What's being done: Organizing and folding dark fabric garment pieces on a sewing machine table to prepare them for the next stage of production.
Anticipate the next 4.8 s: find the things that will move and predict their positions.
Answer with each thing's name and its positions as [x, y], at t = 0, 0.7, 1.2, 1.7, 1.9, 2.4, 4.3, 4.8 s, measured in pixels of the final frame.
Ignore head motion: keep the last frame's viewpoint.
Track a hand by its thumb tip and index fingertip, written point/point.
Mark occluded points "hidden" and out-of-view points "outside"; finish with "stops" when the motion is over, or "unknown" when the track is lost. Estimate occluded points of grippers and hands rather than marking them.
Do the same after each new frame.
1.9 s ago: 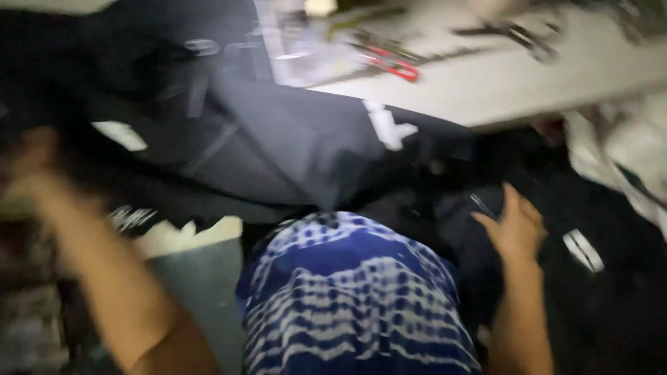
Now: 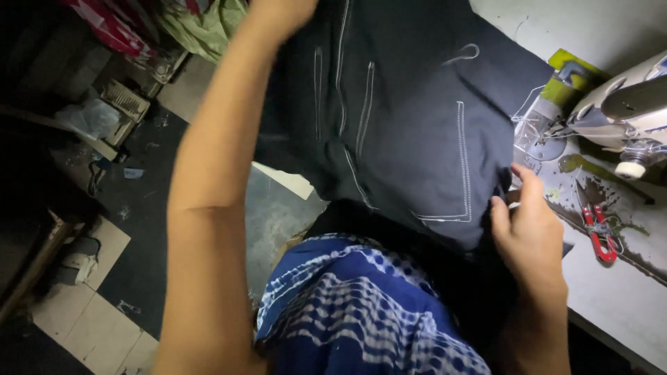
black garment with white-stitched pockets: [401, 130] [405, 132] [393, 119] [385, 115] [382, 114] [389, 111] [402, 114] [410, 111]
right hand: [497, 203]/[513, 169] [433, 260]/[420, 244] [509, 161]/[509, 149] [501, 165]/[535, 137] [455, 179]/[467, 155] [460, 208]/[470, 186] unknown

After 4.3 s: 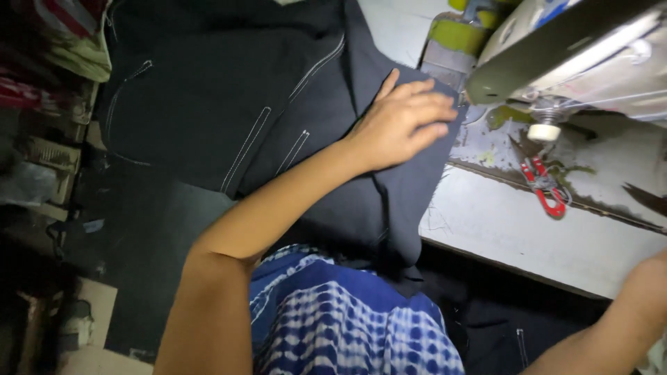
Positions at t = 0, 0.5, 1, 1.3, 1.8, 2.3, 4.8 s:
black garment with white-stitched pockets: [292, 125] [286, 129] [283, 133] [293, 145] [306, 153] [298, 160] [291, 132]
left hand: [445, 131]/[456, 113] [514, 109]/[504, 98] [438, 109]/[453, 100] [394, 155]/[410, 166] [281, 129]/[269, 121] [183, 94]/[188, 79] [443, 161]/[461, 128]

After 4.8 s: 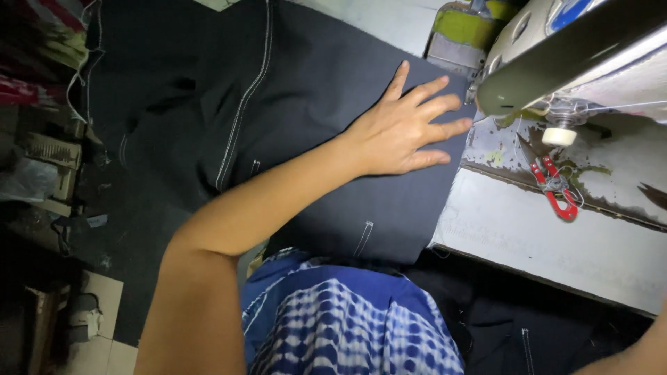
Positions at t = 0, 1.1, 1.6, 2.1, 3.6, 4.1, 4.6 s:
black garment with white-stitched pockets: [287, 130] [295, 149] [295, 155] [297, 138] [312, 163] [302, 163] [314, 177]
left hand: [448, 159]/[468, 124] [419, 232]/[405, 230] [422, 202]/[445, 185] [433, 165]/[458, 151] unknown
right hand: [611, 286]/[580, 288] [405, 257]/[423, 276] [400, 284]/[392, 268] [410, 264]/[400, 253] [398, 299]/[393, 281] [394, 265]/[394, 259] [413, 272]/[395, 250]

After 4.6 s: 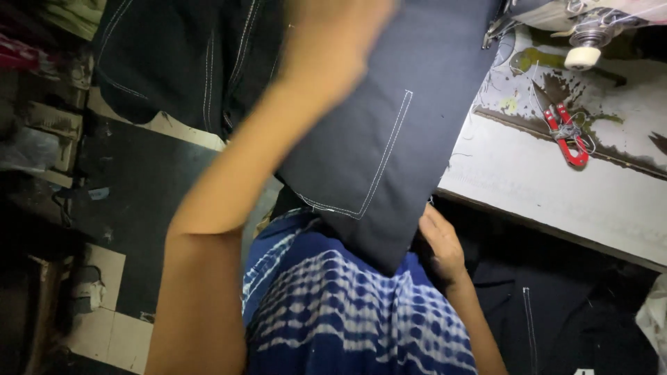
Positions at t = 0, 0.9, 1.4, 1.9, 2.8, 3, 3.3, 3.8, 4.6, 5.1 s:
black garment with white-stitched pockets: [328, 115] [312, 77] [319, 81] [314, 68] [318, 72] [317, 69] [318, 61] [315, 59] [326, 77] [327, 66]
red thread snips: [564, 130] [564, 130] [564, 130] [564, 130] [564, 130] [564, 130] [564, 130] [564, 130] [564, 130] [546, 115]
left hand: [361, 27]/[380, 17] [459, 73]/[481, 68] [441, 121]/[459, 114] [453, 88]/[475, 74] [443, 90]/[452, 92] [444, 106]/[472, 92] [451, 80]/[479, 77] [395, 45]/[434, 34] unknown
right hand: [422, 217]/[404, 199] [406, 220]/[405, 232] [416, 228]/[414, 246] [420, 217]/[429, 234] [429, 223]/[416, 229] [435, 220]/[417, 221] [427, 209]/[412, 208] [417, 211]/[403, 207] [422, 229]/[417, 223] [555, 110]/[556, 110]

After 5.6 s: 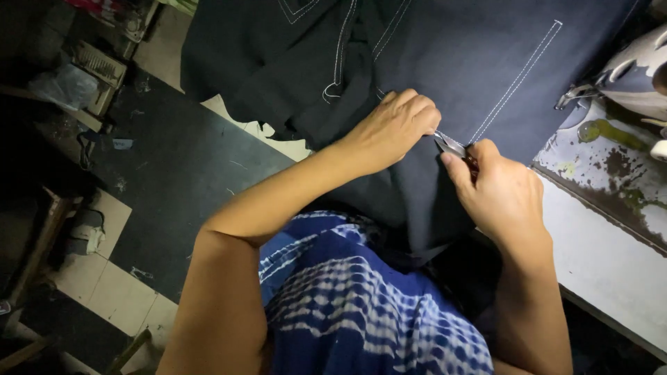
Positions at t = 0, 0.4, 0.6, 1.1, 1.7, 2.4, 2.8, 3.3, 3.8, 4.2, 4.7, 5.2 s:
black garment with white-stitched pockets: [396, 89] [389, 101] [389, 101] [389, 114] [390, 110] [389, 193] [393, 217] [370, 199] [369, 124] [374, 104] [379, 104] [380, 99]
red thread snips: [464, 153] [509, 193] [607, 227] [625, 234] stops
left hand: [416, 126]/[426, 134] [305, 96]/[315, 102] [210, 108]/[263, 130] [324, 159]/[317, 164] [249, 111]/[248, 83] [416, 170]/[427, 161] [417, 199]/[423, 199] [427, 256]/[429, 253] [478, 195]/[507, 182] [487, 172]/[514, 167] [483, 208]/[490, 186] [496, 169]/[523, 159]
right hand: [449, 158]/[473, 169] [498, 196]/[512, 198] [582, 215]/[600, 206] [450, 260]/[457, 273] [436, 239]/[433, 229] [432, 291]/[422, 282] [404, 283]/[396, 270] [403, 309]/[399, 313] [401, 270]/[390, 267] [412, 263]/[402, 264] [420, 256]/[405, 246] [427, 263]/[412, 261]

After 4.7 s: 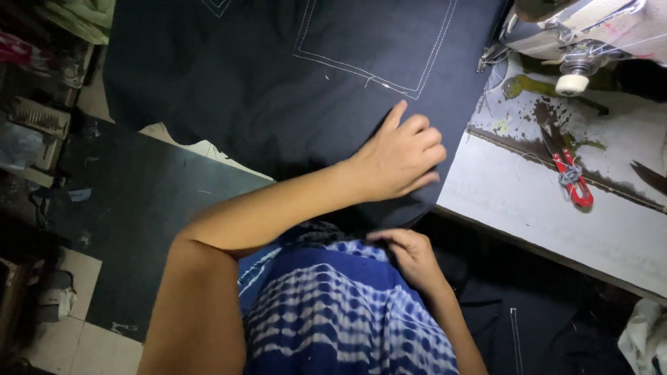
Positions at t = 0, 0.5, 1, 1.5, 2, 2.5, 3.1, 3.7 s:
black garment with white-stitched pockets: [307, 94] [305, 90] [302, 106] [327, 151] [324, 148] [322, 148] [321, 136] [297, 95]
left hand: [434, 179]/[435, 155] [437, 137]/[459, 122] [437, 112]/[461, 98] [382, 227]/[390, 222] [388, 227]/[392, 221] [400, 240]/[397, 235] [393, 186]/[414, 183] [417, 163]/[442, 142]
right hand: [388, 241]/[370, 234] [395, 246]/[379, 248] [405, 230]/[414, 218] [403, 240]/[424, 222] [402, 241]/[422, 226] [408, 242]/[425, 229] [436, 238]/[412, 242] [409, 218]/[397, 215]

